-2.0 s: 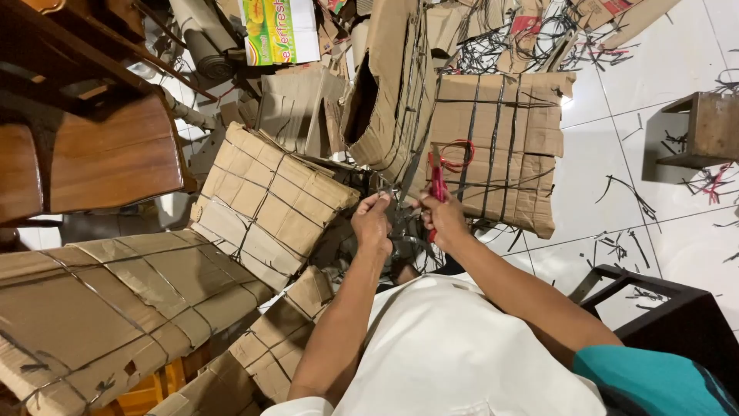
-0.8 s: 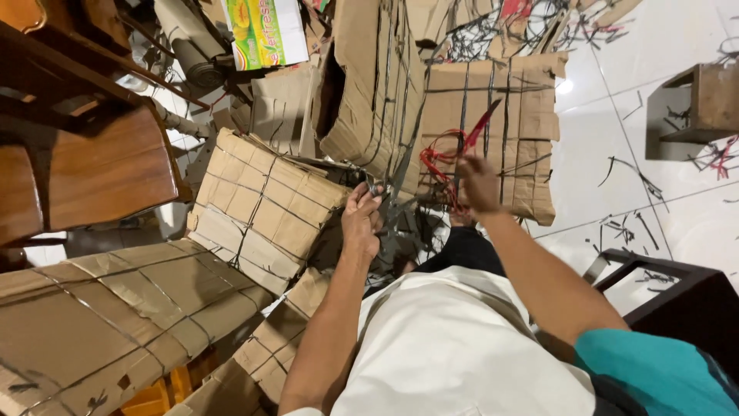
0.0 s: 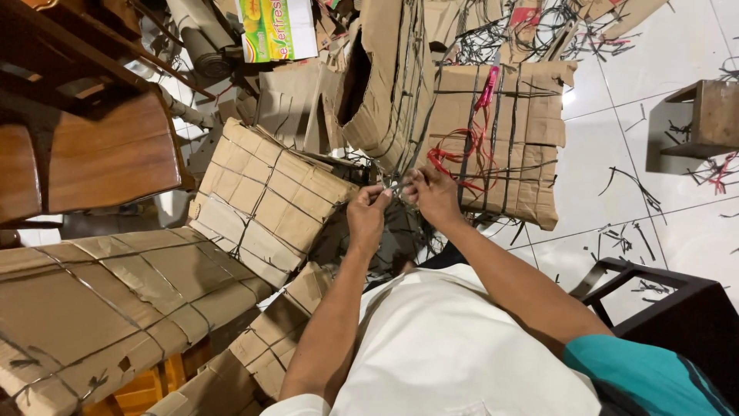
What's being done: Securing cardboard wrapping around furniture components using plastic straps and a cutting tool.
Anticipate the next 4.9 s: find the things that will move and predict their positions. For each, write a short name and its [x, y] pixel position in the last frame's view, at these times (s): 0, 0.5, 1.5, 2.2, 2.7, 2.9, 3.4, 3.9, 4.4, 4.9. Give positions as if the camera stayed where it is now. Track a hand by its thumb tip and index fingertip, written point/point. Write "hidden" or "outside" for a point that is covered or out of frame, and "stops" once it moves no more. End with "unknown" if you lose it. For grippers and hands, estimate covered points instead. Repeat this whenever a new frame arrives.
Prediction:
black plastic strap: [394, 186] [396, 171] [378, 184] [380, 177] [388, 177] [389, 178] [391, 178] [392, 179] [391, 178] [392, 185]
left hand: [387, 192]/[387, 189] [359, 177]/[361, 180] [347, 162]/[353, 171] [364, 180]/[363, 173] [383, 170]/[382, 178] [383, 171]/[378, 169] [387, 177]/[385, 188] [378, 182]/[376, 190] [376, 175]/[374, 170] [380, 181]/[381, 178]
right hand: [416, 172]/[412, 180] [439, 146]/[432, 172] [390, 171]/[393, 182] [395, 172]/[402, 193] [394, 174]/[398, 188] [396, 176]/[399, 181] [397, 170]/[402, 193] [409, 179]/[422, 197] [403, 180]/[404, 202] [405, 189]/[401, 197]

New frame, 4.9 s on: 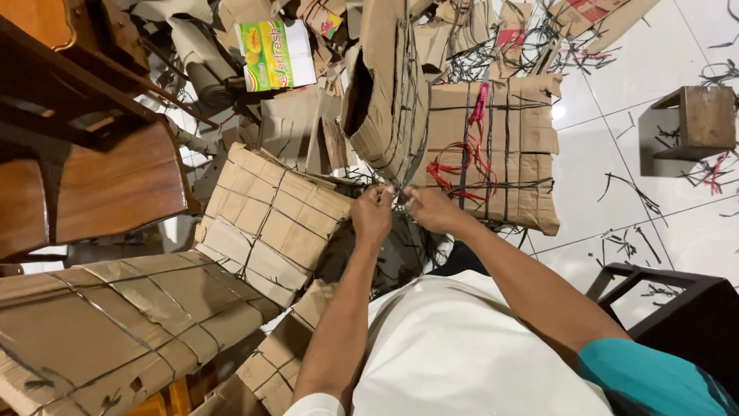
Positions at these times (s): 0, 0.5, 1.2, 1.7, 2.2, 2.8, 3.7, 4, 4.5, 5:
black plastic strap: [397, 194] [395, 189] [389, 191] [391, 195] [396, 197] [379, 199] [385, 202] [389, 206] [389, 202] [384, 196]
left hand: [385, 191]/[387, 188] [381, 186]/[372, 176] [378, 187]/[369, 178] [373, 191]/[370, 186] [376, 195]/[378, 203] [384, 206]/[383, 203] [377, 202]/[380, 207] [382, 205]/[384, 208] [378, 197]/[388, 205] [374, 200]/[376, 196]
right hand: [410, 197]/[407, 205] [411, 191]/[404, 193] [407, 203]/[398, 188] [403, 206]/[397, 198] [412, 201]/[402, 212] [405, 209]/[392, 200] [401, 206]/[386, 193] [400, 207]/[393, 201] [395, 207]/[390, 206] [397, 203]/[385, 195]

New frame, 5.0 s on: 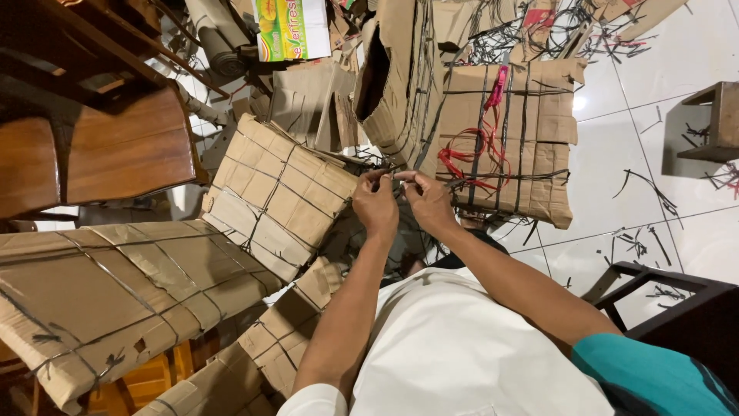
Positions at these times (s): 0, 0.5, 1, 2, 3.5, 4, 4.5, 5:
left hand: [383, 180]/[386, 176] [381, 181]/[380, 173] [379, 175]/[370, 163] [386, 176]/[392, 190] [386, 181]/[382, 180] [389, 180]/[397, 179] [396, 183]/[397, 189] [376, 177]/[376, 182]
right hand: [406, 185]/[395, 176] [403, 190]/[394, 183] [404, 188]/[390, 184] [395, 196]/[392, 180] [396, 178]/[397, 180] [403, 175]/[403, 172] [422, 167]/[424, 171] [438, 141]/[443, 143]

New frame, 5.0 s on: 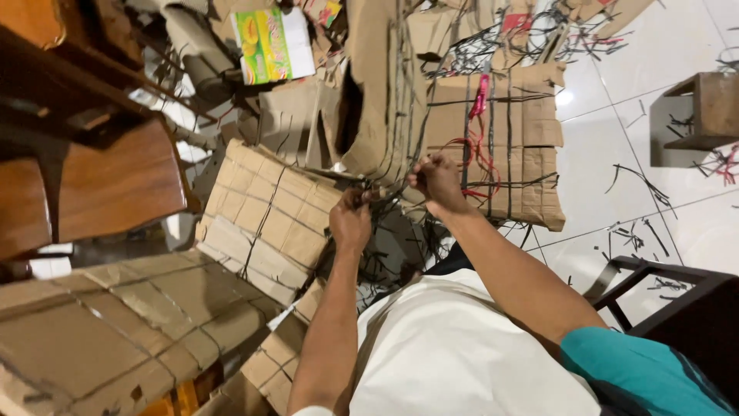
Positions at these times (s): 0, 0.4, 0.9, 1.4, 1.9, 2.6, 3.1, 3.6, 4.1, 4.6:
pink utility knife with red cord: [482, 94] [482, 94] [482, 94] [482, 87] [497, 84] [470, 189] [412, 208] [461, 221] [518, 177] [560, 148]
black plastic strap: [389, 192] [404, 193] [402, 185] [408, 180] [407, 185] [414, 224] [389, 215] [424, 227] [476, 197] [512, 157]
left hand: [363, 199]/[364, 203] [395, 211]/[400, 225] [392, 210]/[405, 216] [393, 200]/[411, 212] [394, 202]/[410, 212] [389, 230]/[398, 236] [382, 232]/[388, 235] [397, 224]/[399, 227] [449, 173]/[446, 177] [461, 133]/[464, 141]
right hand: [422, 158]/[427, 159] [419, 160]/[423, 165] [473, 129]/[478, 132] [475, 112]/[472, 98] [498, 79]/[485, 115] [472, 204]/[468, 204] [421, 212]/[416, 205] [443, 228]/[444, 241] [494, 184]/[488, 197] [530, 178]/[540, 162]

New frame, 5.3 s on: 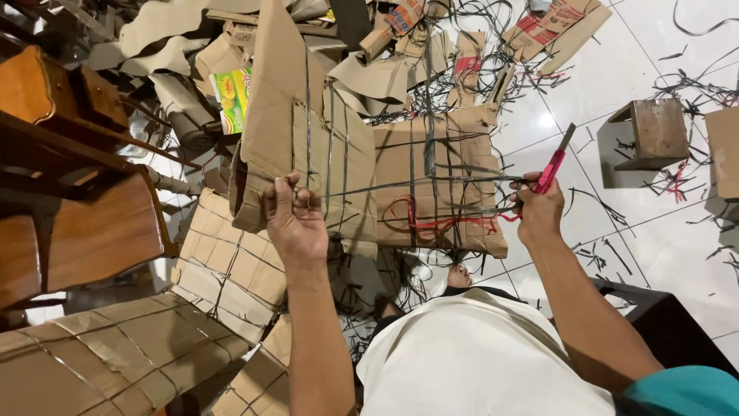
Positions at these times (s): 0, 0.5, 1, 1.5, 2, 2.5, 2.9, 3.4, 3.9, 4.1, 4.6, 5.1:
pink utility knife with red cord: [552, 169] [587, 209] [527, 189] [471, 190] [419, 185] stops
black plastic strap: [425, 179] [427, 141] [363, 164] [367, 150] [334, 184] [268, 206] [259, 210] [234, 206] [221, 140] [227, 130] [220, 94] [246, 58]
left hand: [277, 184]/[279, 187] [144, 227]/[152, 224] [218, 196]/[224, 198] [288, 191]/[296, 194] [291, 181]/[301, 188] [104, 249]/[104, 255] [80, 264]/[83, 273] [48, 268]/[52, 276] [216, 177]/[235, 190] [253, 173]/[256, 155] [195, 156]/[209, 161] [204, 136]/[209, 138]
right hand: [522, 189]/[528, 177] [579, 211]/[577, 208] [508, 209]/[514, 198] [464, 209]/[465, 205] [336, 208]/[332, 160] [382, 175]/[388, 186] [396, 175]/[381, 172] [375, 165]/[368, 167] [229, 138]/[229, 119] [244, 139]/[236, 125] [282, 92]/[281, 108] outside/[282, 8]

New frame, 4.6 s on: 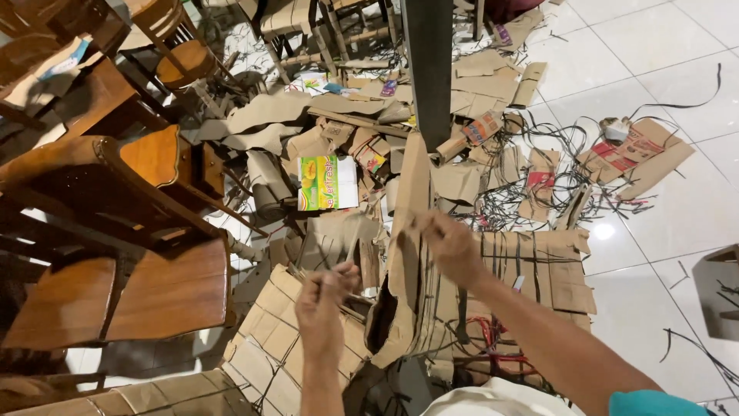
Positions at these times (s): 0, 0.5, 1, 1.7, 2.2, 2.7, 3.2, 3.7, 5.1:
black plastic strap: [367, 220] [384, 182] [379, 188] [433, 162] [442, 202] [451, 200] [446, 199] [447, 197] [455, 291]
left hand: [334, 275]/[344, 281] [327, 243]/[330, 245] [341, 245]/[344, 247] [332, 301]/[336, 309] [345, 311]/[348, 328] [357, 315]/[359, 335] [357, 316]/[366, 325] [357, 315]/[365, 326] [363, 333]/[378, 342]
right hand: [422, 224]/[417, 237] [423, 130]/[424, 147] [418, 118]/[426, 130] [443, 169]/[437, 180] [455, 230]/[439, 226] [467, 233]/[457, 230] [470, 229]/[465, 240] [463, 229]/[463, 241] [469, 371]/[469, 370]

